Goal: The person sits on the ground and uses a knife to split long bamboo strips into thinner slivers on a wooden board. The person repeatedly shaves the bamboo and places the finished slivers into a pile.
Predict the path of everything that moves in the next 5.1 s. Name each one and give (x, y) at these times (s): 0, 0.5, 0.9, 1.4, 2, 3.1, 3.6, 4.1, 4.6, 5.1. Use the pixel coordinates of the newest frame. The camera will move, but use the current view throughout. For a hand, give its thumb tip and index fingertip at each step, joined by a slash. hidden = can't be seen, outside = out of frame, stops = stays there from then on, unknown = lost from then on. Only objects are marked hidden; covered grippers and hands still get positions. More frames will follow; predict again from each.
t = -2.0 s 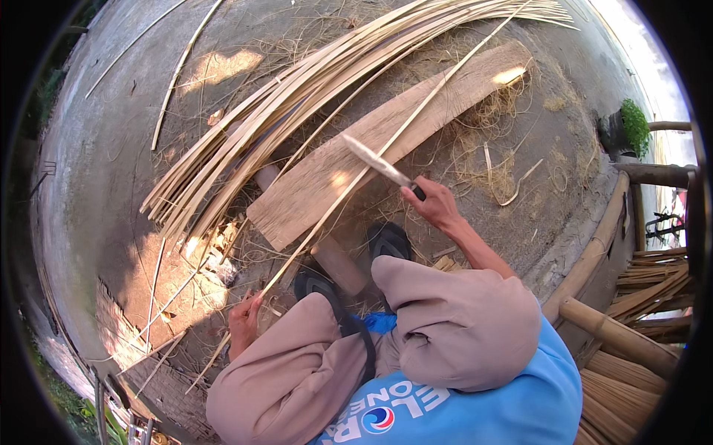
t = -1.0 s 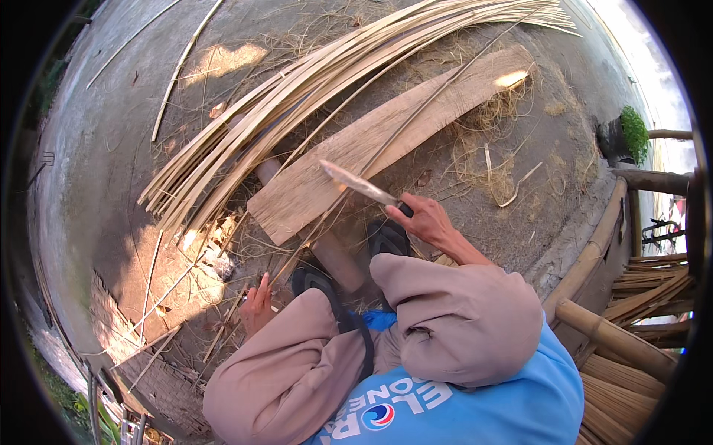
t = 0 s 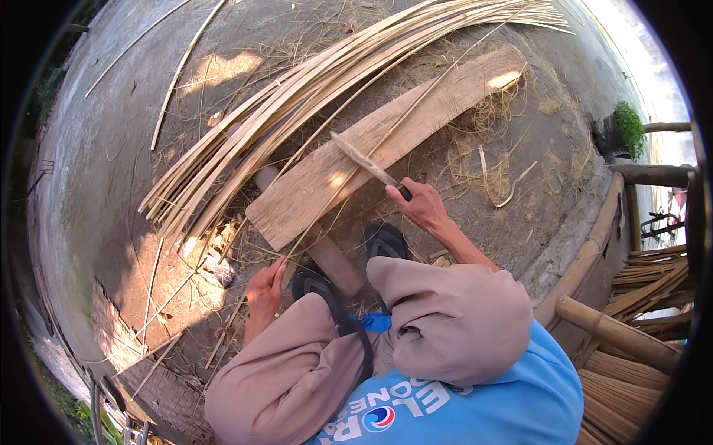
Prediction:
black-handled knife: (373, 168) (406, 134) (479, 105) (411, 151) (389, 170) (437, 140) (482, 101) (441, 135) (361, 199) (402, 146)
left hand: (281, 270)/(279, 258) (279, 288)/(271, 274) (251, 302)/(256, 305) (286, 266)/(279, 276) (259, 301)/(256, 311) (282, 271)/(285, 255) (252, 315)/(249, 303) (291, 266)/(288, 265) (294, 258)/(292, 261) (279, 293)/(276, 294)
right hand: (390, 190)/(408, 196) (416, 157)/(425, 170) (473, 112)/(483, 134) (420, 171)/(433, 185) (418, 177)/(435, 185) (433, 161)/(445, 174) (476, 112)/(483, 134) (436, 154)/(448, 171) (379, 224)/(397, 223) (415, 170)/(433, 178)

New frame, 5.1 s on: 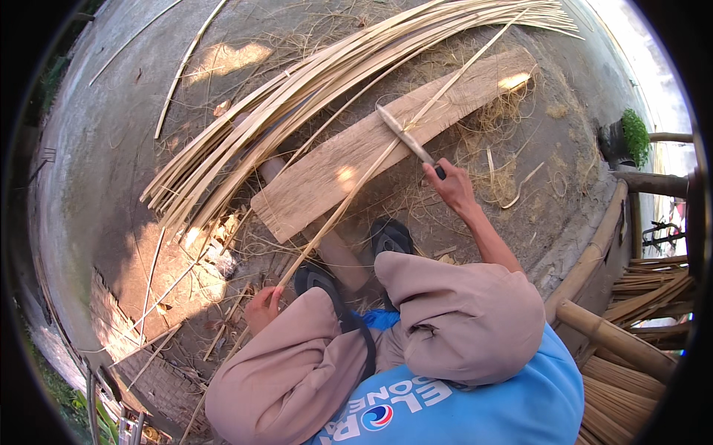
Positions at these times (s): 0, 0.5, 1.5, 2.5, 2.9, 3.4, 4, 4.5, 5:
black-handled knife: (411, 142) (494, 115) (439, 134) (431, 134) (455, 125) (484, 106) (371, 187) (441, 111) (343, 231)
long thin bamboo strip: (338, 211) (341, 215) (347, 214) (341, 212) (342, 211) (340, 205) (333, 208) (324, 219) (340, 210)
left hand: (282, 285)/(279, 286) (257, 319)/(260, 319) (330, 240)/(321, 255) (294, 275)/(295, 287) (278, 276)/(269, 298) (266, 275)/(260, 296) (287, 265)/(282, 274) (240, 326)/(241, 333) (311, 247)/(307, 237)
right hand: (424, 167)/(441, 176) (487, 124)/(491, 145) (439, 144)/(440, 166) (437, 148)/(447, 168) (456, 135)/(465, 155) (479, 117)/(485, 141) (399, 193)/(418, 197) (447, 132)/(461, 149) (374, 240)/(391, 238)

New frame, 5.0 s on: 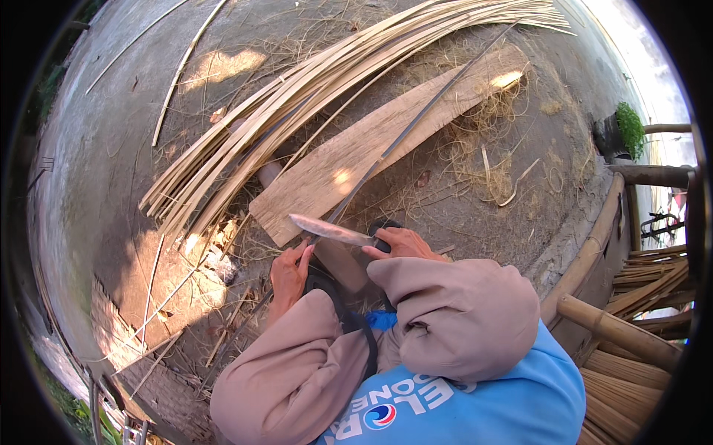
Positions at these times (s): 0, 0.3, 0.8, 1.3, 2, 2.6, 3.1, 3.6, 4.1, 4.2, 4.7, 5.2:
black-handled knife: (341, 234) (395, 166) (397, 158) (355, 199) (400, 157) (443, 120) (387, 170) (392, 172) (396, 165) (347, 225) (421, 155) (459, 106)
long thin bamboo strip: (338, 212) (330, 222) (325, 226) (314, 236) (315, 224) (312, 248) (322, 231) (310, 250) (309, 239) (304, 239) (317, 236) (319, 231)
left hand: (310, 250)/(306, 241) (300, 257)/(298, 250) (262, 294)/(259, 289) (299, 263)/(289, 275) (292, 262)/(282, 271) (274, 306)/(264, 310) (316, 244)/(311, 253) (279, 298)/(272, 310) (302, 260)/(296, 245) (300, 255)/(295, 242) (310, 246)/(308, 237) (308, 246)/(307, 240)
right hand: (372, 241)/(389, 239) (412, 183)/(426, 195) (419, 172)/(436, 183) (381, 211)/(396, 216) (423, 163)/(439, 178) (443, 139)/(456, 156) (394, 192)/(407, 203) (421, 175)/(439, 186) (403, 185)/(414, 199) (375, 237)/(389, 237) (410, 190)/(423, 196) (457, 121)/(464, 141)

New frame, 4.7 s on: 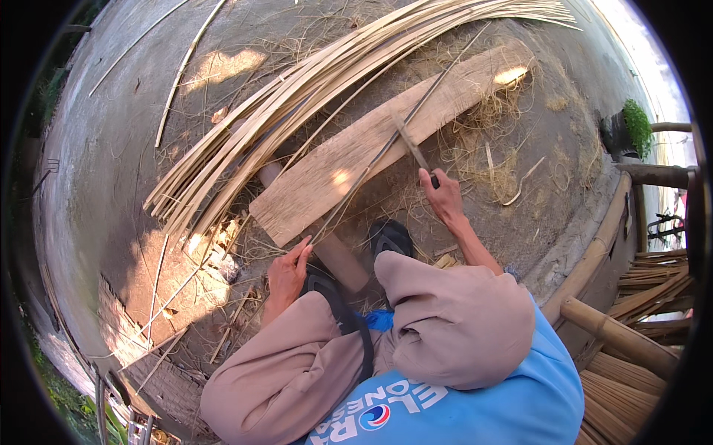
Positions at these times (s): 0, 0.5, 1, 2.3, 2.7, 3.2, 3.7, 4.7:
black-handled knife: (417, 154) (455, 102) (470, 87) (453, 95) (346, 226) (425, 125) (426, 127) (384, 193)
long thin bamboo strip: (314, 239) (316, 234) (315, 250) (298, 258) (303, 254) (304, 256) (305, 253) (302, 250)
left hand: (308, 249)/(306, 240) (306, 249)/(305, 243) (302, 268)/(304, 274) (280, 281)/(276, 302) (292, 263)/(285, 286) (294, 262)/(286, 285) (295, 258)/(284, 280) (304, 258)/(299, 258)
right hand: (406, 190)/(421, 195) (452, 118)/(461, 137) (468, 99)/(472, 123) (456, 107)/(467, 128) (378, 223)/(395, 220) (426, 150)/(440, 165) (418, 156)/(430, 171) (395, 212)/(399, 221)

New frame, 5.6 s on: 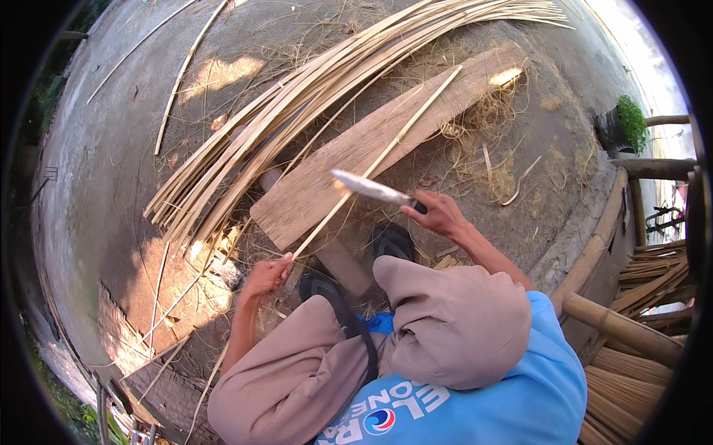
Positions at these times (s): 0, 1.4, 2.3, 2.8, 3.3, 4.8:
black-handled knife: (380, 191) (364, 216) (429, 114) (415, 121) (460, 117) (394, 155)
long thin bamboo strip: (295, 255) (292, 266) (286, 278) (282, 268) (284, 278) (287, 270)
left hand: (289, 256)/(280, 280) (282, 278)/(279, 289) (262, 314)/(259, 330) (261, 296)/(257, 318) (258, 308)/(256, 329) (280, 279)/(279, 274)
right hand: (412, 188)/(427, 194) (403, 192)/(421, 192) (436, 135)/(450, 154) (420, 143)/(437, 155) (454, 136)/(468, 151) (416, 171)/(432, 183)

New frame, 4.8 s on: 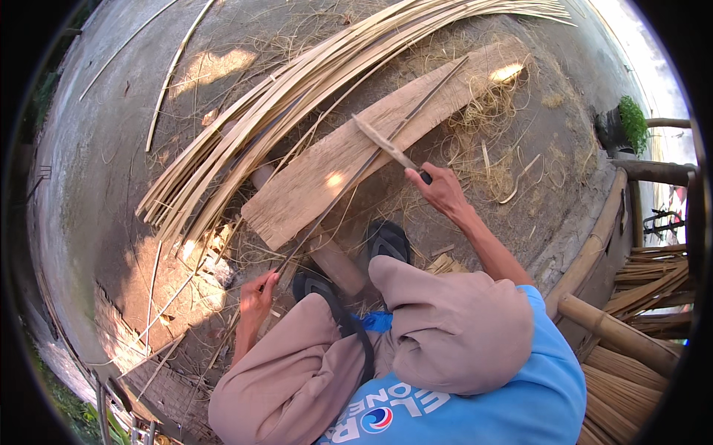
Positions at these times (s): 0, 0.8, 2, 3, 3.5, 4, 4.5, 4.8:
black-handled knife: (393, 151) (456, 101) (449, 95) (339, 233) (415, 117) (429, 100) (444, 114) (444, 114)
long thin bamboo strip: (282, 267) (278, 277) (312, 244) (308, 241) (305, 247) (294, 257) (162, 278) (187, 230)
left hand: (275, 277)/(273, 271) (265, 298)/(261, 286) (313, 248)/(314, 250) (309, 245)/(302, 257) (303, 256)/(297, 266) (293, 266)/(285, 277) (240, 198)/(222, 219) (229, 186)/(214, 184)
right hand: (415, 168)/(432, 180) (461, 111)/(471, 133) (454, 116)/(466, 136) (372, 227)/(393, 226) (423, 139)/(441, 157) (448, 110)/(464, 129) (368, 113)/(360, 91) (367, 94)/(366, 87)

